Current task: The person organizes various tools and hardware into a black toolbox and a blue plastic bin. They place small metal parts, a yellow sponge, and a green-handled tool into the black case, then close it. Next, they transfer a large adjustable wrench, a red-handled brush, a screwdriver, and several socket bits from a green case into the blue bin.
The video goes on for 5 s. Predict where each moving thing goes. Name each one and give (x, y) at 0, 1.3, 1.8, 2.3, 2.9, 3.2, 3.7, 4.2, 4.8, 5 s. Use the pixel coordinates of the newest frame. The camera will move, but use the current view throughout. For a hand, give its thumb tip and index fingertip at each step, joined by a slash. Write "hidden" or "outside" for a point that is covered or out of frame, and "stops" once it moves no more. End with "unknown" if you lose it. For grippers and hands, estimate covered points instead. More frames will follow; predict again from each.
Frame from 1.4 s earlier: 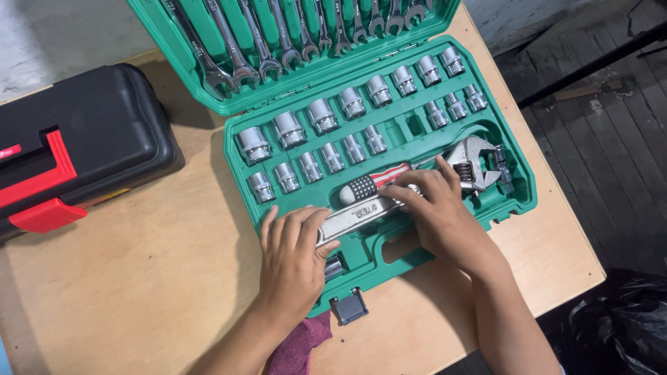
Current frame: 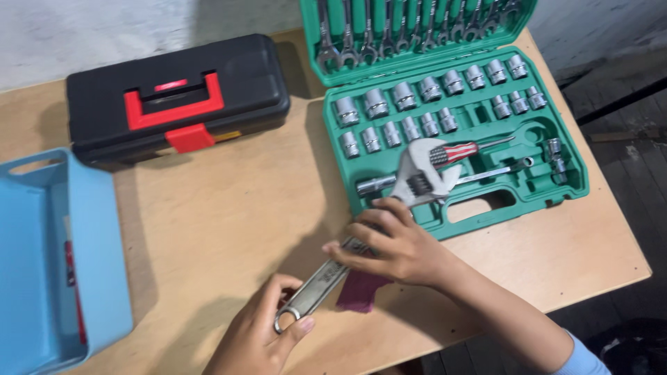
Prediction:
large adjustable wrench: (363, 237) (272, 254) (275, 247) (277, 248) (299, 273) (302, 278) (292, 288) (281, 304) (267, 308) (265, 308)
blue plastic bin: (52, 260) (52, 260) (52, 260) (52, 260) (52, 260) (52, 260) (190, 260) (213, 268) stops
red-handled brush: (73, 276) (73, 276) (73, 276) (73, 276) (73, 276) (73, 276) (73, 276) (224, 265) (205, 271) (150, 283)
left hand: (308, 317)/(300, 285) (262, 327)/(235, 307) (273, 322)/(243, 306) (268, 320)/(236, 284) (287, 350)/(267, 316) (128, 335)/(74, 313) (231, 361)/(217, 322) (221, 320)/(194, 279) (178, 308)/(169, 289) (167, 324)/(126, 313)
right hand: (358, 252)/(327, 249) (265, 290)/(242, 281) (276, 282)/(241, 279) (282, 287)/(252, 261) (273, 278)/(270, 254) (276, 283)/(270, 259) (256, 315)/(249, 279) (245, 331)/(238, 295) (238, 328)/(233, 297) (237, 328)/(232, 298)

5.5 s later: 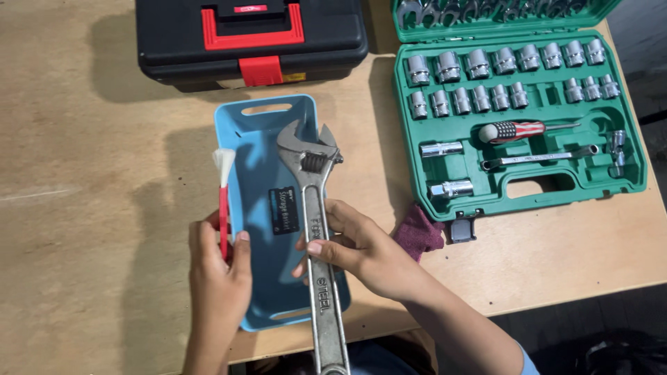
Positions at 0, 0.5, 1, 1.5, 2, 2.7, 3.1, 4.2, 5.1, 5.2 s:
large adjustable wrench: (319, 245) (304, 245) (300, 237) (300, 231) (342, 217) stops
blue plastic bin: (279, 214) (305, 213) (352, 197) stops
red-handled brush: (224, 210) (242, 214) (253, 209) (257, 210) (278, 208) (278, 196) (349, 165) (455, 173) (295, 190) (305, 188)
slim double ring wrench: (540, 157) (540, 157) (540, 157) (540, 157) (540, 157) (540, 157) (540, 157) (542, 161) (432, 242) (407, 248)
left hand: (243, 234)/(226, 215) (266, 233)/(258, 219) (275, 230)/(261, 214) (280, 236)/(256, 206) (302, 238)/(282, 210) (303, 223)/(279, 198) (366, 186)/(362, 167) (441, 192)/(449, 156) (307, 246)/(282, 188) (308, 239)/(292, 184)
right hand: (311, 244)/(298, 219) (295, 246)/(284, 215) (285, 227)/(284, 203) (290, 231)/(300, 171) (331, 223)/(323, 194) (519, 173)/(515, 161) (586, 154)/(577, 134) (605, 140)/(612, 129) (448, 177)/(436, 161) (418, 189)/(402, 175)

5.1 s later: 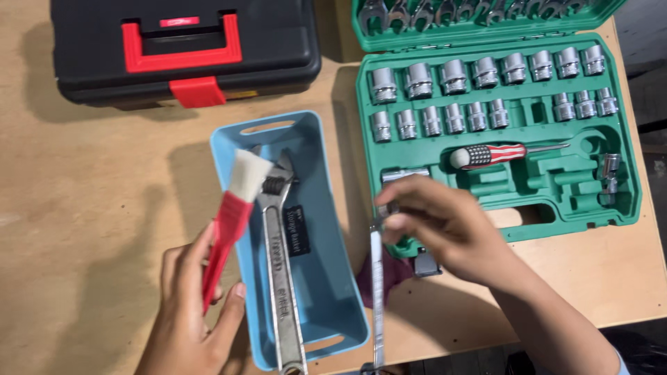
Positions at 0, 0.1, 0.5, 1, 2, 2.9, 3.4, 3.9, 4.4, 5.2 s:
red-handled brush: (229, 224) (234, 228) (236, 245) (239, 246) (246, 230) (315, 244) (320, 252) (320, 242) stops
slim double ring wrench: (377, 292) (347, 300) (311, 305) (310, 302) (312, 316) stops
left hand: (237, 292)/(209, 227) (232, 290)/(211, 229) (225, 309)/(211, 247) (225, 310)/(214, 248) (244, 317)/(223, 254) (297, 312)/(271, 251) (289, 300)/(275, 248) (248, 263)/(251, 234) (322, 261)/(341, 231) (324, 260)/(344, 228)
right hand: (395, 223)/(382, 203) (358, 237)/(341, 219) (307, 242)/(291, 234) (311, 250)/(301, 221) (254, 281)/(240, 234) (322, 290)/(313, 254) (326, 309)/(320, 286) (422, 198)/(421, 168) (408, 199)/(411, 167) (407, 185)/(407, 170)

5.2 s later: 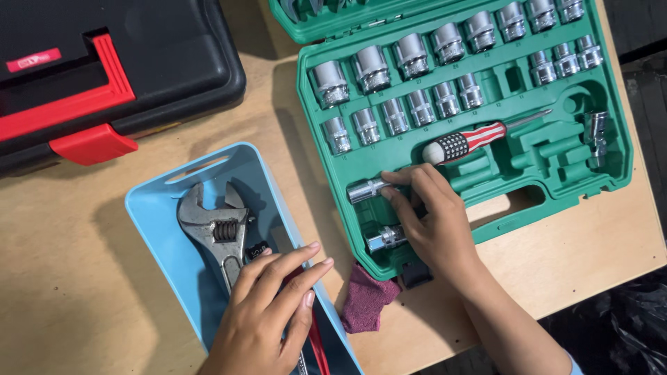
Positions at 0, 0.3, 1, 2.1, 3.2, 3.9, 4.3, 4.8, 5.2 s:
stars-and-stripes screwdriver: (479, 138) (479, 138) (478, 146) (475, 151) (294, 292) (306, 271) (306, 269) (313, 284) (300, 287)
left hand: (307, 300)/(324, 262) (307, 298)/(324, 260) (294, 286)/(307, 257) (300, 277)/(309, 248) (261, 363)/(266, 314) (268, 349)/(281, 314) (272, 344)/(283, 313) (281, 339)/(296, 309) (308, 333)/(337, 304)
right hand: (389, 192)/(387, 175) (459, 162)/(459, 129) (449, 171)/(440, 144) (460, 183)/(446, 158) outside outside/(292, 353) (335, 373)/(307, 357) outside (482, 319)/(488, 313)

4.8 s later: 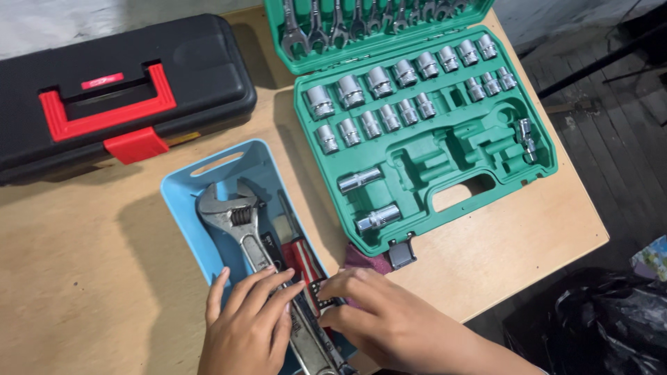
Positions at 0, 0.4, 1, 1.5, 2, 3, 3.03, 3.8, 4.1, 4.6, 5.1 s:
chrome universal joint socket: (526, 140) (526, 140) (526, 140) (520, 136) (514, 132) (528, 159) (527, 162) (350, 303) (305, 339) (258, 332) (257, 319)
left hand: (285, 313)/(296, 285) (306, 293)/(327, 267) (388, 266)/(404, 244) (424, 251)/(427, 241) (416, 252)/(422, 239) (422, 269)/(440, 224) (424, 271)/(440, 222) (356, 331)/(345, 262) (323, 371)/(294, 298) (283, 363)/(248, 298) (277, 343)/(253, 299)
right hand: (352, 341)/(324, 321) (440, 263)/(437, 249) (522, 153)/(525, 134) (520, 141)/(516, 118) (518, 143)/(514, 130) (544, 169)/(540, 180) (543, 173)/(540, 184) (380, 294)/(390, 315) (328, 326)/(326, 340) (297, 323)/(275, 307) (266, 305)/(259, 287)

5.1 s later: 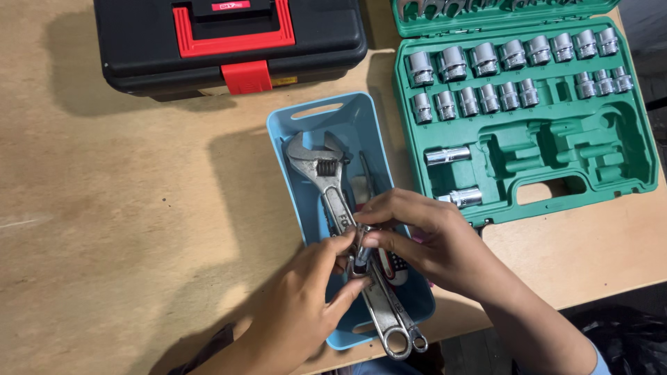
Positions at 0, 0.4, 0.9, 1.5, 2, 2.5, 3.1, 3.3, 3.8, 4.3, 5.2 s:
chrome universal joint socket: (361, 253) (376, 249) (491, 227) (661, 131) (630, 142) (637, 139) (647, 135) (651, 134) (645, 135) stops
left hand: (364, 284)/(349, 237) (376, 287)/(365, 229) (373, 252)/(383, 219) (308, 197)/(308, 172) (283, 178)/(277, 162) (271, 182)/(274, 171) (303, 170)/(306, 162) (318, 161)/(322, 153) (331, 163)/(339, 153) (336, 213)/(346, 201) (369, 237)/(367, 213)
right hand: (368, 242)/(361, 225) (384, 251)/(376, 221) (518, 216)/(510, 195) outside (630, 126)/(616, 121) (637, 137)/(612, 117) (636, 128)/(616, 112) (632, 119)/(622, 105) (476, 167)/(469, 135) (466, 161)/(465, 133) (465, 181)/(475, 151)

